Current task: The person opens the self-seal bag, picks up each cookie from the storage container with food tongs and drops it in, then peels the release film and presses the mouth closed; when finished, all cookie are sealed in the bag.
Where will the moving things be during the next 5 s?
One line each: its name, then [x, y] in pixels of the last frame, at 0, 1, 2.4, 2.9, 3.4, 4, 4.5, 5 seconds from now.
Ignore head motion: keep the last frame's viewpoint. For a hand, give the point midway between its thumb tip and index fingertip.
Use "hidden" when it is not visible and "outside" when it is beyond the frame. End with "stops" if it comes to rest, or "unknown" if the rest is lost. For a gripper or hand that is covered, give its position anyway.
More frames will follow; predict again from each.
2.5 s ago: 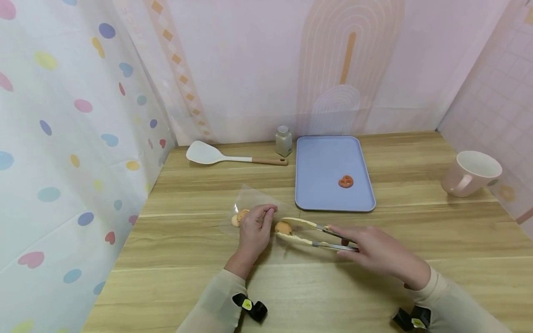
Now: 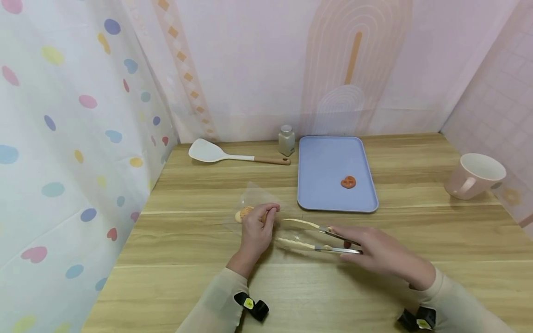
cream-tipped metal food tongs: [323, 239] [377, 203] [371, 196] [369, 198] [359, 209] [349, 224] [347, 232] [356, 244]
reddish-brown round cookie: [348, 182] [348, 182] [349, 181] [342, 182] [328, 191] [317, 202] [321, 236] [320, 231]
right hand: [321, 241] [376, 208] [365, 198] [364, 201] [357, 212] [348, 228] [347, 236] [354, 248]

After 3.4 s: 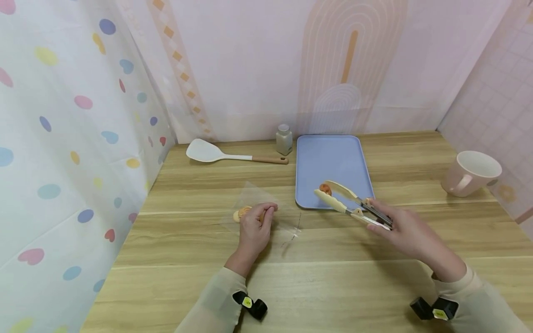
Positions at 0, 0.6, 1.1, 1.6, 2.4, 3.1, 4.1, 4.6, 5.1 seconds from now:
cream-tipped metal food tongs: [356, 207] [346, 223] [344, 231] [354, 242] [326, 238] [298, 229] [299, 228] [346, 238] [404, 204]
reddish-brown round cookie: [326, 190] [314, 201] [318, 235] [317, 229] [290, 228] [272, 218] hidden hidden hidden
right hand: [354, 211] [346, 226] [344, 234] [352, 247] [326, 243] [297, 232] [298, 230] [343, 237] [403, 207]

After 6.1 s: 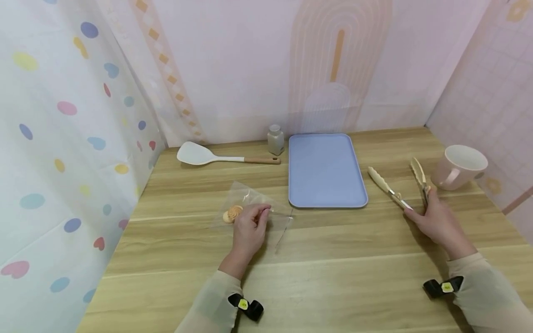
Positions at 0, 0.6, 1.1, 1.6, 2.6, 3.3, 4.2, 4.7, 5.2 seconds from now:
clear self-seal plastic bag: [254, 215] [264, 221] [261, 220] [261, 217] [283, 230] [280, 233] [279, 235] [278, 237] [274, 242]
reddish-brown round cookie: hidden [262, 217] [261, 216] [263, 213] [298, 231] [296, 230] [294, 228] [293, 232] [293, 237]
left hand: [257, 207] [255, 194] [259, 198] [250, 190] [248, 217] [261, 199] [250, 202] [250, 203] [253, 200]
right hand: [400, 200] [301, 240] [259, 244] [260, 241] [291, 205] [285, 199] [289, 199] [290, 202] [253, 203]

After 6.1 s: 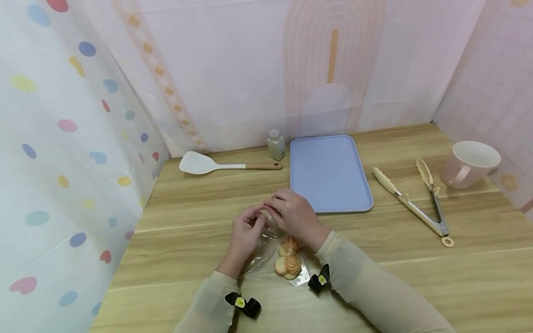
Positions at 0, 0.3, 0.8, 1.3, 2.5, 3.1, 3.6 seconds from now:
clear self-seal plastic bag: [277, 249] [277, 249] [276, 249] [276, 248] [276, 248] [274, 240] [271, 228]
reddish-brown round cookie: [295, 242] [294, 243] [294, 242] [295, 242] [294, 240] [289, 231] [279, 222]
thin clear release film strip: hidden hidden hidden hidden [274, 207] [301, 181] [341, 162]
left hand: [255, 211] [256, 211] [256, 210] [255, 211] [254, 210] [239, 203] [232, 202]
right hand: [253, 206] [254, 206] [261, 200] [255, 206] [265, 198] [304, 164] [347, 142]

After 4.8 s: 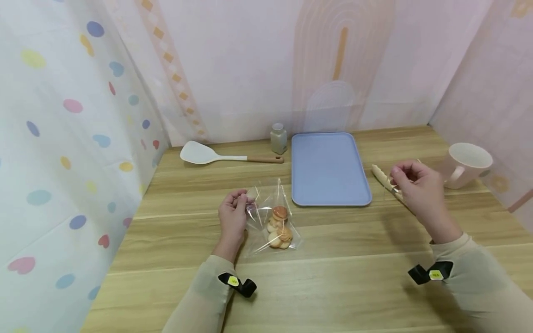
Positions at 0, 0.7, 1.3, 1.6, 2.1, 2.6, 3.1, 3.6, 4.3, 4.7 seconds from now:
clear self-seal plastic bag: [272, 220] [272, 219] [272, 220] [273, 221] [269, 213] [270, 210] [270, 207] [273, 216] [275, 218] [276, 220]
reddish-brown round cookie: [280, 214] [280, 213] [281, 213] [282, 214] [283, 222] [271, 238] [272, 235] [273, 240] stops
thin clear release film strip: [391, 183] [369, 221] [369, 221] [369, 221] [369, 221] [369, 221] [369, 221] hidden hidden hidden
right hand: [376, 172] [331, 193] [285, 191] [272, 194] [273, 196] [271, 196] [273, 191] [278, 193] [282, 193] [283, 188]

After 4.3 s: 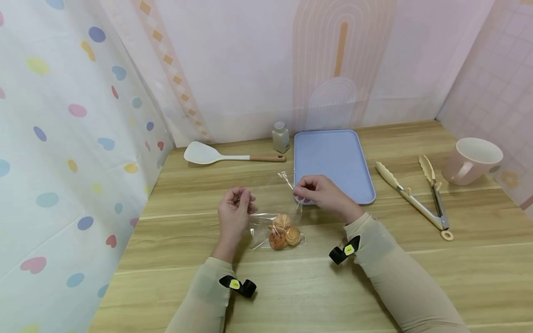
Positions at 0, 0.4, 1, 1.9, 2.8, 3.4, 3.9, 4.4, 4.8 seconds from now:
left hand: [237, 191] [239, 191] [237, 190] [235, 193] [233, 200] [232, 201] [237, 197] [236, 194] [239, 188]

